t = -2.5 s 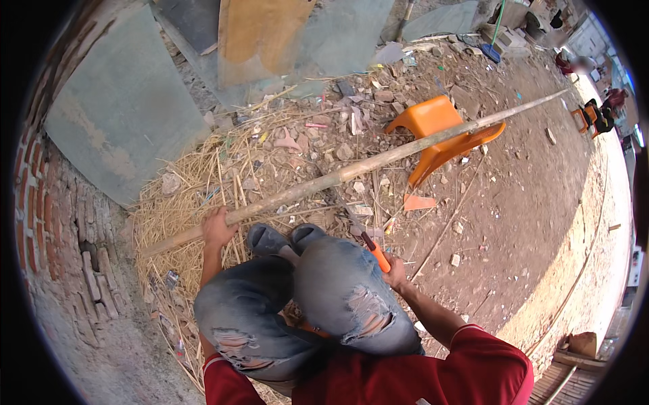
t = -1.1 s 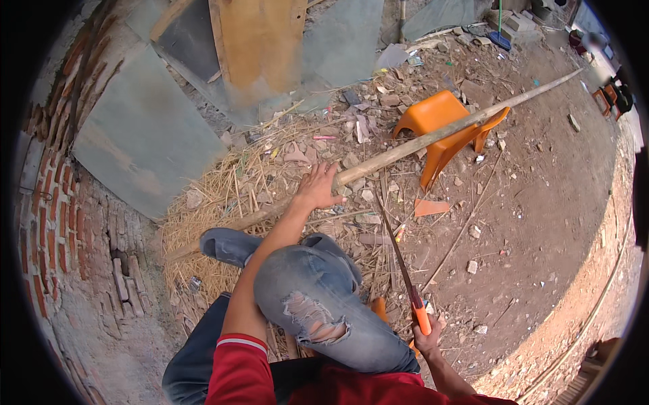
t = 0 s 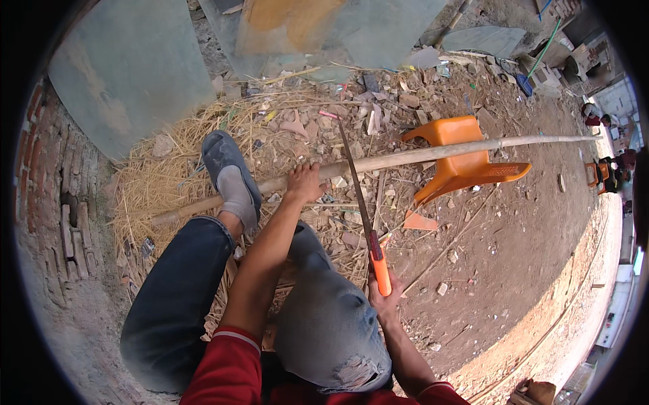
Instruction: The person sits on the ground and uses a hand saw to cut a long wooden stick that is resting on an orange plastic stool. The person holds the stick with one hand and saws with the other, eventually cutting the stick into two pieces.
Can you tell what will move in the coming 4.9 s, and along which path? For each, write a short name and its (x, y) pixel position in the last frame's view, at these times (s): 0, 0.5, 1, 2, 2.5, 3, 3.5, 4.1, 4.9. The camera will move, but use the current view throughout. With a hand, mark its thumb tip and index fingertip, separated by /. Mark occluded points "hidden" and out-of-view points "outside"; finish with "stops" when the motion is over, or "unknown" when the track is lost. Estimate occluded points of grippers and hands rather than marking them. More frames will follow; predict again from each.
hand saw with orange handle: (366, 220) (368, 218) (366, 215) (362, 181) (364, 180) (362, 191) (362, 171) (366, 216) (355, 178)
left hand: (327, 186)/(318, 163) (333, 184)/(333, 166) (328, 185)/(323, 174) (324, 184)/(322, 177) (324, 182)/(320, 175) (324, 182)/(321, 175) (325, 184)/(320, 178) stops
right hand: (373, 274)/(374, 275) (369, 282)/(373, 280) (366, 272)/(370, 273) (365, 239)/(366, 246) (367, 239)/(369, 247) (363, 258)/(365, 265) (371, 227)/(371, 235) (365, 273)/(365, 270) (360, 233)/(362, 239)

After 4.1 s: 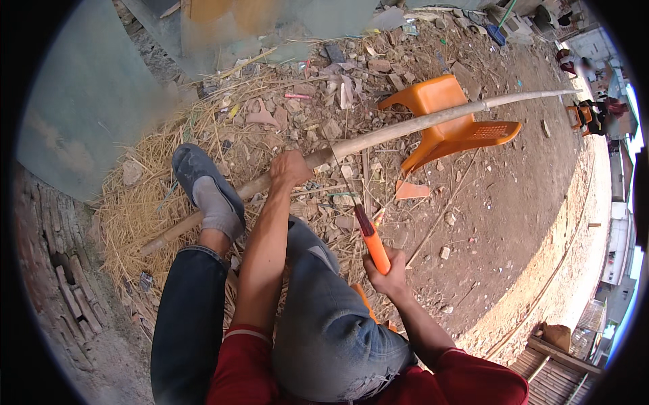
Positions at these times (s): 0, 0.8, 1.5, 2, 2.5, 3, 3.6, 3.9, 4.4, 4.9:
hand saw with orange handle: (355, 200) (336, 163) (355, 172) (372, 202) (363, 225) (366, 235) (353, 227) (335, 160) (363, 228) (356, 197)
long wooden stick: (371, 139) (372, 147) (381, 146) (375, 161) (374, 147) (375, 144) stops
left hand: (302, 177)/(297, 171) (303, 173)/(298, 168) (314, 178)/(303, 164) (266, 138)/(258, 130) (313, 180)/(305, 163) (309, 177)/(304, 167) stops
right hand: (366, 261)/(366, 257) (353, 221)/(356, 226) (380, 234)/(377, 233) (396, 265)/(395, 263) (376, 283)/(378, 284) (374, 301)/(380, 303) (367, 288)/(372, 287) (351, 220)/(355, 223) (375, 290)/(381, 296) (371, 265)/(370, 264)

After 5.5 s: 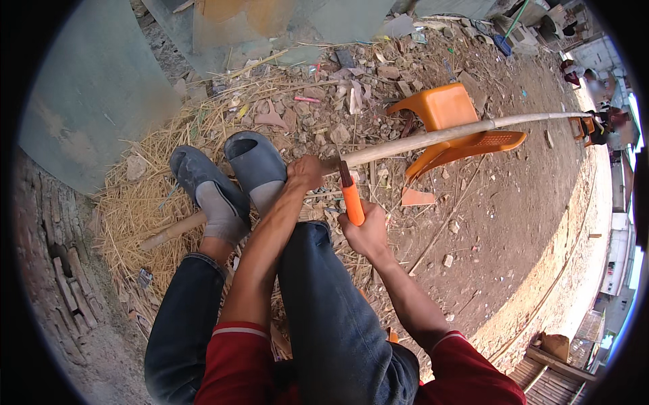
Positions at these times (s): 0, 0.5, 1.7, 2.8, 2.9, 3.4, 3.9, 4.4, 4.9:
hand saw with orange handle: (342, 162) (341, 225) (374, 171) (347, 153) (342, 147) (370, 128) (367, 210) (343, 148) (337, 124)
right hand: (354, 219)/(358, 223) (352, 287)/(358, 287) (378, 248)/(384, 233) (363, 193)/(367, 197) (359, 184)/(364, 185) (383, 201)/(387, 207) (376, 266)/(376, 266) (354, 203)/(358, 208) (356, 155)/(363, 159)

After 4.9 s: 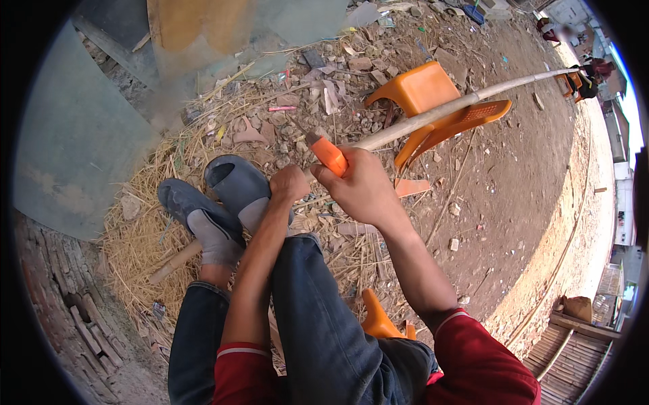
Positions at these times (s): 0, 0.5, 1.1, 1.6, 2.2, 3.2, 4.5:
hand saw with orange handle: (309, 137) (352, 182) (375, 240) (344, 182) (315, 23) (380, 235) (399, 132)
long wooden stick: (371, 143) (373, 144) (370, 145) (372, 142) (353, 154) (373, 146) (351, 155)
right hand: (333, 165)/(343, 167) (369, 236)/(371, 236) (392, 286)/(392, 289) (365, 239)/(368, 234) (335, 125)/(335, 111) (391, 284)/(391, 289) (445, 211)/(438, 176)

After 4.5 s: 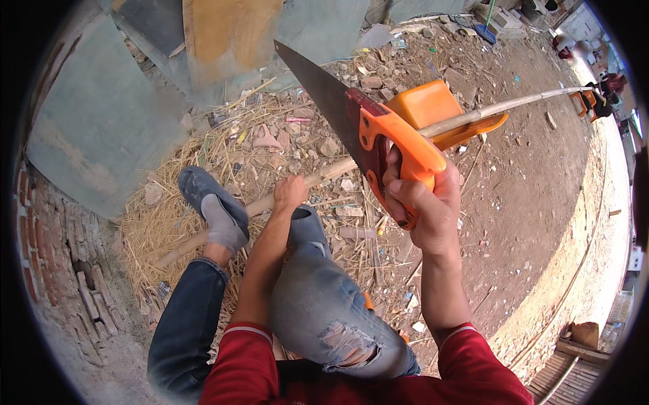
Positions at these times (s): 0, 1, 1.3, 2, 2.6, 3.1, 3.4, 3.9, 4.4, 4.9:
hand saw with orange handle: (353, 119) (361, 211) (359, 216) (361, 222) (360, 225) (350, 206) (324, 156) (334, 174) (370, 239) (383, 263)
long wooden stick: (352, 163) (367, 154) (370, 153) (371, 156) (369, 154) stops
left hand: (304, 192)/(297, 184) (308, 187)/(301, 170) (306, 190)/(299, 181) (307, 193)/(303, 186) (306, 191)/(302, 184) (306, 193)/(304, 186) (307, 191)/(305, 186) (308, 189)/(305, 184) stops
right hand: (396, 184)/(388, 155) (379, 272)/(383, 267) (377, 275)/(381, 271) (378, 280)/(383, 278) (380, 283)/(383, 281) (369, 258)/(369, 256) (336, 198)/(341, 200) (352, 221)/(355, 226) (387, 299)/(387, 298) (399, 317)/(397, 318)

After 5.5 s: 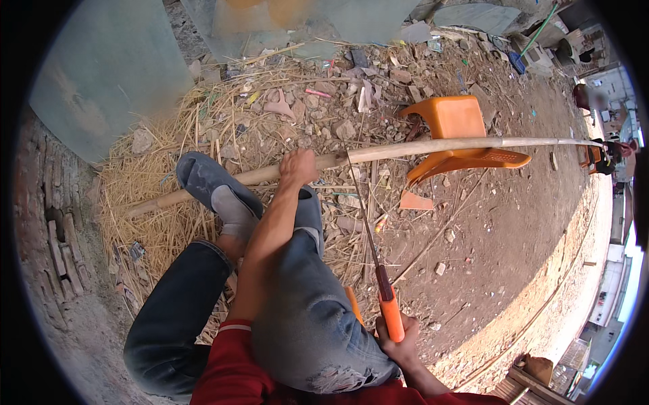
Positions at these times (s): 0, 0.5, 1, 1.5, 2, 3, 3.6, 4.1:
hand saw with orange handle: (375, 257) (371, 229) (367, 182) (348, 138) (400, 42) (376, 182) (370, 126) (450, 15)
long wooden stick: (385, 151) (388, 149) (399, 160) (386, 145) (378, 149) (395, 152) (430, 135) (386, 145)
left hand: (310, 172)/(308, 165) (310, 168)/(308, 162) (321, 176)/(320, 169) (309, 171)/(307, 164) (303, 168)/(301, 161) (320, 171)/(314, 162) (301, 156)/(300, 151) (309, 168)/(305, 156)
right hand: (377, 321)/(378, 319) (375, 292)/(376, 294) (372, 240)/(375, 245) (363, 180)/(363, 183) (421, 91)/(417, 98) (391, 226)/(391, 232) (373, 107)/(369, 113) outside

